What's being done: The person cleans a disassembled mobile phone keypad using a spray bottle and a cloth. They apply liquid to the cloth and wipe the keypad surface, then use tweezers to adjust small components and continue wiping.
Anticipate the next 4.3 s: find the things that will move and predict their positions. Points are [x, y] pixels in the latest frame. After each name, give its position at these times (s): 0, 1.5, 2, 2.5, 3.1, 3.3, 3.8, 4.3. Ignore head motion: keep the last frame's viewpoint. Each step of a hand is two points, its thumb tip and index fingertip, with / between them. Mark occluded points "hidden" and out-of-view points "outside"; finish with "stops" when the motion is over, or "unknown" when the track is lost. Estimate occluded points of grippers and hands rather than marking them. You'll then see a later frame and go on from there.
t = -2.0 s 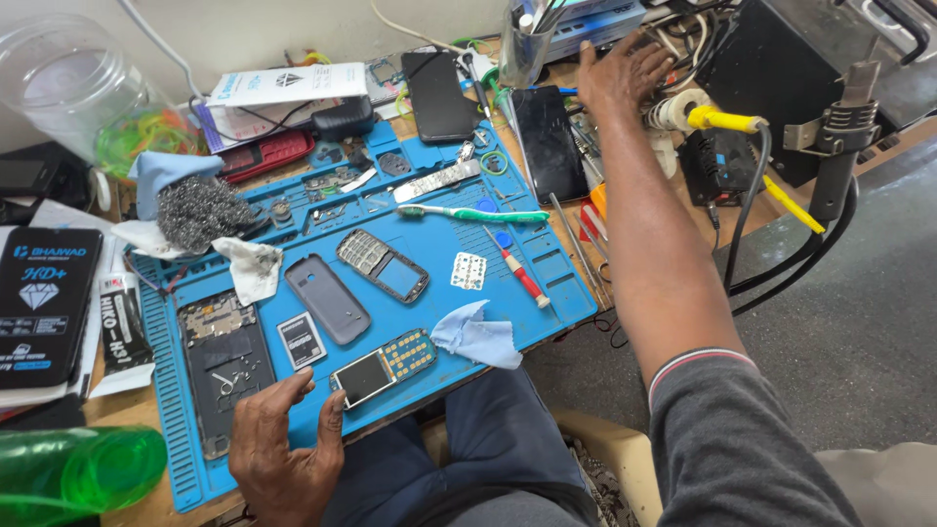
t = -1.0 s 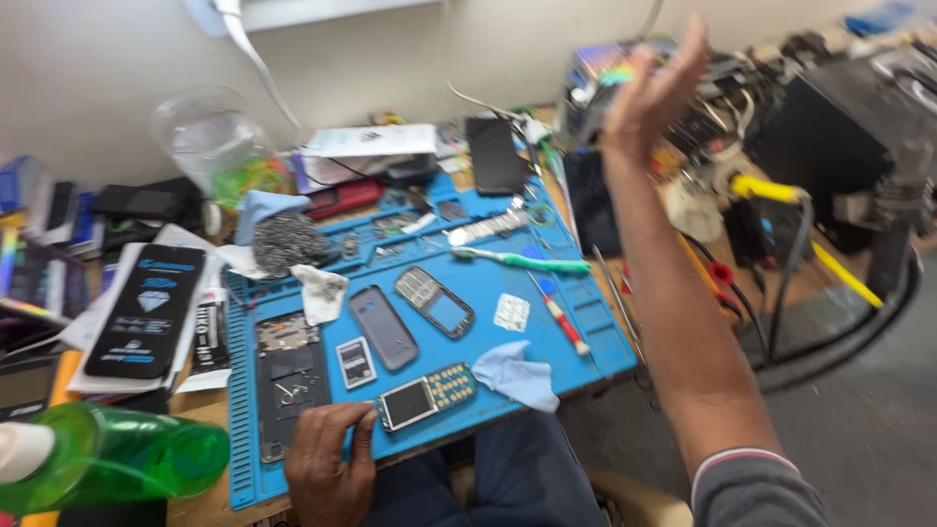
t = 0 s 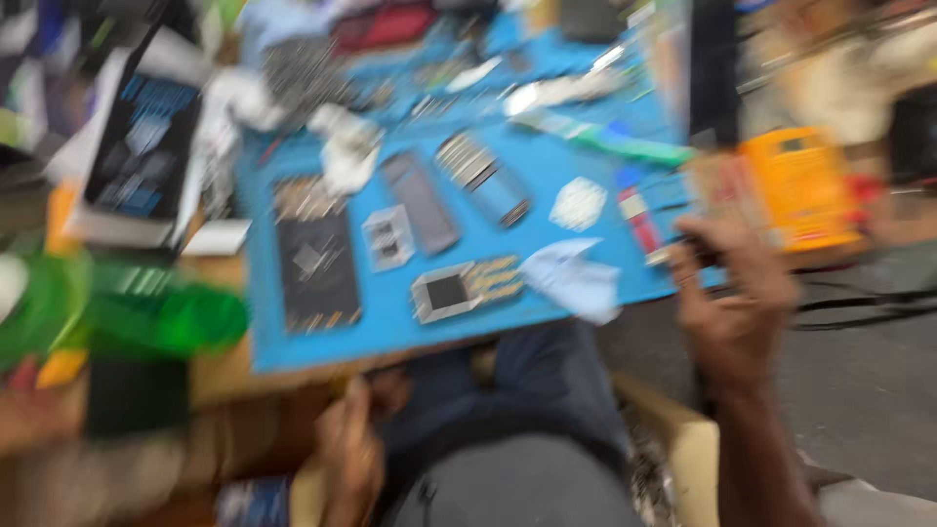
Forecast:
light blue cleaning cloth: [572, 280] [518, 289] [502, 278] [497, 283] [483, 287] [475, 279] [482, 285] [480, 298]
left hand: [356, 377]/[394, 377] [439, 337]/[408, 262] [436, 329]/[414, 272] [440, 330]/[413, 271] [438, 326]/[407, 268] [437, 326]/[408, 271] stops
right hand: [677, 245]/[690, 224] [535, 310]/[523, 280] [501, 323]/[484, 281] [486, 284]/[474, 254] [475, 284]/[456, 238] [472, 280]/[453, 233] [479, 282]/[458, 247] [471, 291]/[453, 259]

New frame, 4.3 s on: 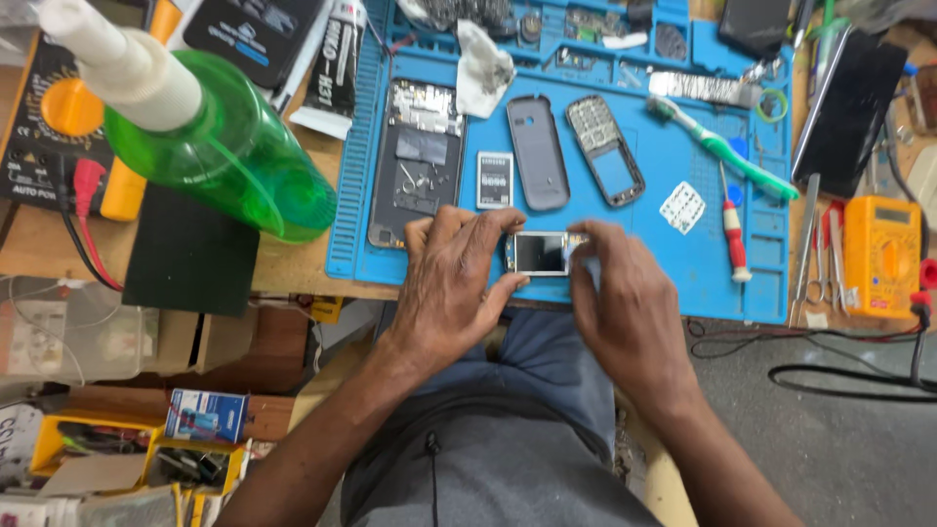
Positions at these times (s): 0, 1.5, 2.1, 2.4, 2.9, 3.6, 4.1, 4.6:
keypad phone body with screen and exposed circuit board: [556, 253] [552, 247] [558, 249] [558, 255] [575, 253] [631, 260] [545, 240] [440, 244]
light blue cleaning cloth: [589, 266] [588, 245] [629, 256] [591, 273] [751, 246] [703, 233] [682, 268] [750, 187]
left hand: [524, 280]/[521, 217] [521, 280]/[517, 220] [522, 277]/[517, 221] [520, 281]/[515, 224] [526, 282]/[525, 224] [513, 319]/[521, 291] [533, 239]/[488, 179] [403, 269]/[393, 176]
right hand: [575, 256]/[577, 217] [579, 256]/[581, 227] [621, 250]/[641, 219] [586, 264]/[585, 233] [761, 267]/[768, 217] [666, 286]/[683, 265] [648, 287]/[690, 258] [819, 174]/[815, 134]

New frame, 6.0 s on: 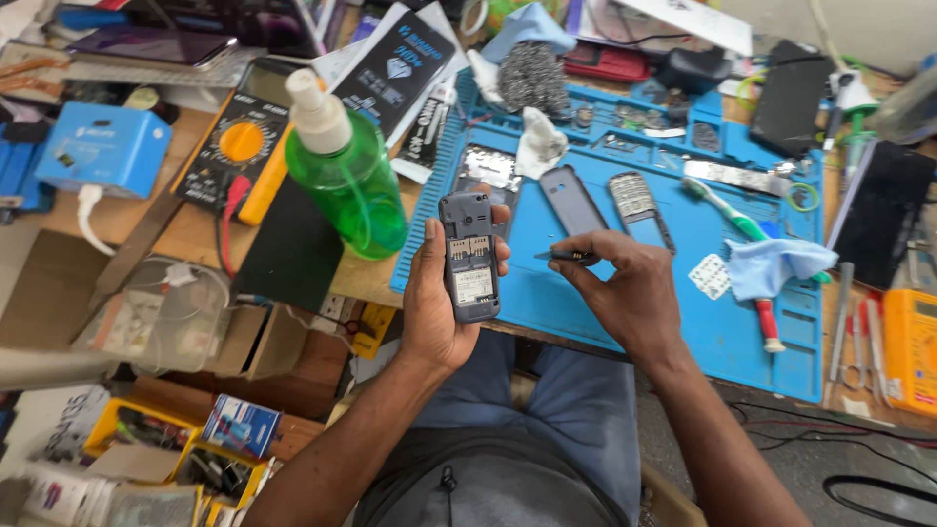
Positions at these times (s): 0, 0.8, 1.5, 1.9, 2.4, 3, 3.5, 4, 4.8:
keypad phone body with screen and exposed circuit board: [470, 256] [569, 240] [584, 262] [594, 255] [576, 249] [579, 249] [603, 256] [613, 261] [591, 289]
Samsung phone battery: [565, 256] outside [613, 265] [605, 266] hidden hidden hidden hidden hidden
long metal tweezers: [840, 322] [840, 322] [840, 322] [840, 322] [840, 322] [840, 322] [811, 325] [782, 328] [658, 371]
left hand: [427, 220]/[478, 193] [557, 192]/[602, 180] [573, 215]/[622, 214] [583, 204]/[636, 207] [593, 217]/[587, 184] [596, 264]/[597, 238] [605, 278]/[610, 231] [601, 254]/[622, 241] [533, 309]/[544, 284]
right hand: [557, 267]/[558, 245] outside [625, 273]/[632, 240] [608, 271]/[613, 241] [571, 312]/[599, 256] [866, 315]/[876, 302] [901, 309]/[873, 325] [730, 314]/[739, 305] [607, 341]/[620, 324]

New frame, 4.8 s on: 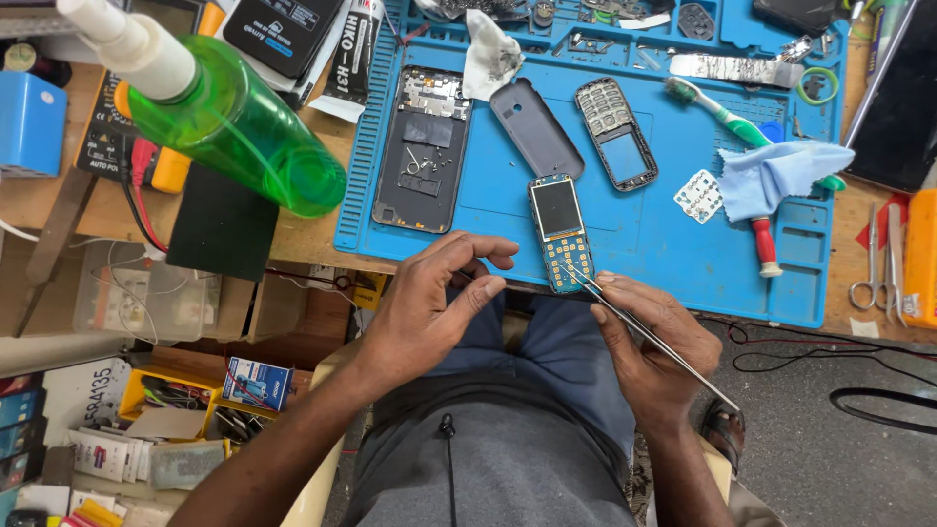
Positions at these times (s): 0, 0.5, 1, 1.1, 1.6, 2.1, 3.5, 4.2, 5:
keypad phone body with screen and exposed circuit board: [561, 234] [561, 234] [561, 234] [561, 234] [561, 234] [561, 234] [561, 234] [584, 224] [622, 233]
light blue cleaning cloth: [776, 174] [776, 174] [800, 188] [782, 190] [841, 232] [659, 347] [576, 317] [408, 327] [442, 367]
long metal tweezers: [654, 340] [670, 326] outside outside outside [753, 459] [650, 368] [620, 273] [674, 287]
left hand: [500, 283]/[514, 249] [515, 271]/[524, 236] [801, 183]/[838, 160] [821, 165]/[829, 159] [904, 215]/[911, 221] [664, 358]/[668, 346] [557, 329]/[569, 310] [360, 303]/[396, 327] [417, 345]/[432, 369]
right hand: [595, 306]/[609, 287] [615, 296]/[625, 280] [919, 299]/outside [917, 297]/outside [887, 290]/outside [713, 413]/[712, 377] [650, 364]/[626, 334] [555, 280]/[609, 241] [594, 287]/[662, 253]

